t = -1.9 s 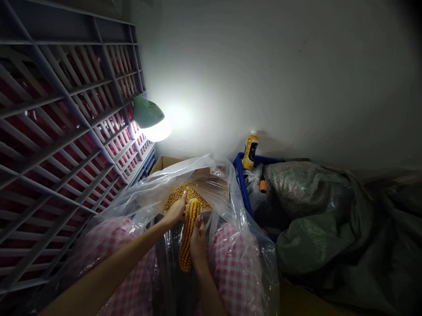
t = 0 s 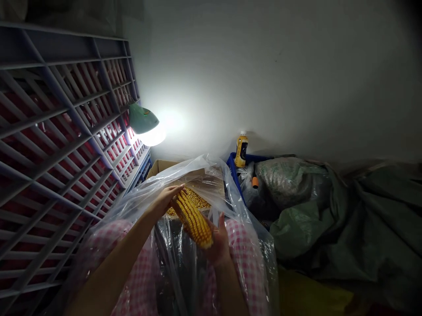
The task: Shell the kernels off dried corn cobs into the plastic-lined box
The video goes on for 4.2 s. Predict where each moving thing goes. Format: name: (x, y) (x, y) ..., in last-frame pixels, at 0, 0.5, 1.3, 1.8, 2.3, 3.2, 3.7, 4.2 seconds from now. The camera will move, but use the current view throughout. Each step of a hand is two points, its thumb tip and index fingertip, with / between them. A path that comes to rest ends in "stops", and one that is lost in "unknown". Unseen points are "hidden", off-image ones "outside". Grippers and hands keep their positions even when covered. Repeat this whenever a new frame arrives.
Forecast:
dried yellow corn cob: (193, 219) (208, 200) (188, 206) stops
left hand: (187, 187)/(186, 193) (199, 204)/(200, 198) (191, 194)/(197, 197) (192, 192)/(197, 198) stops
right hand: (222, 211)/(196, 216) (204, 204)/(211, 191) (186, 211)/(186, 205) (188, 209)/(189, 204) (190, 207)/(189, 205) (191, 208)/(189, 207) (192, 210)/(191, 208) (194, 206)/(192, 206)

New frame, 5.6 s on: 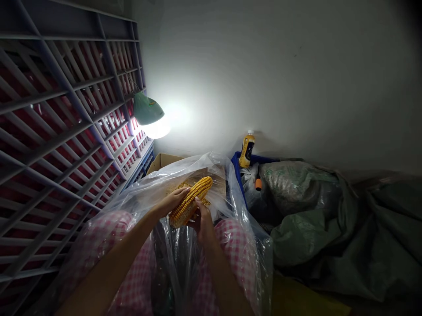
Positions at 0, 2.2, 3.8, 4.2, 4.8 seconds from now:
left hand: (194, 188)/(197, 192) (194, 191)/(199, 192) (197, 200)/(200, 188) (194, 206)/(201, 191) (196, 201)/(200, 190)

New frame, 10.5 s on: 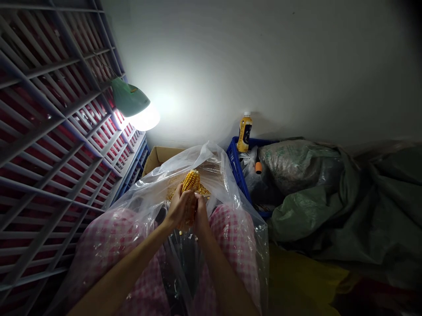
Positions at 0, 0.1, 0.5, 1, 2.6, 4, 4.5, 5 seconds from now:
dried yellow corn cob: (189, 197) (190, 197) (191, 199) (189, 198) (187, 203) (187, 206) (187, 210) (182, 208)
left hand: (190, 192)/(192, 189) (191, 191)/(193, 189) (192, 191)/(194, 189) (194, 189)/(195, 188) (191, 193)/(191, 192) (193, 192)/(193, 190) (196, 190)/(196, 193) (184, 180)/(190, 183)

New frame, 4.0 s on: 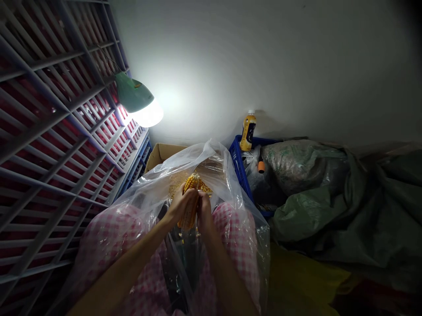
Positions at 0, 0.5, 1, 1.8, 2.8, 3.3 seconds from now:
dried yellow corn cob: (189, 203) (190, 207) (184, 206) (191, 199) (189, 194) (187, 192)
left hand: (196, 189)/(196, 187) (200, 188)/(199, 191) (187, 178)/(193, 180) (193, 183)/(201, 188) (189, 179)/(197, 183) (187, 177)/(196, 181)

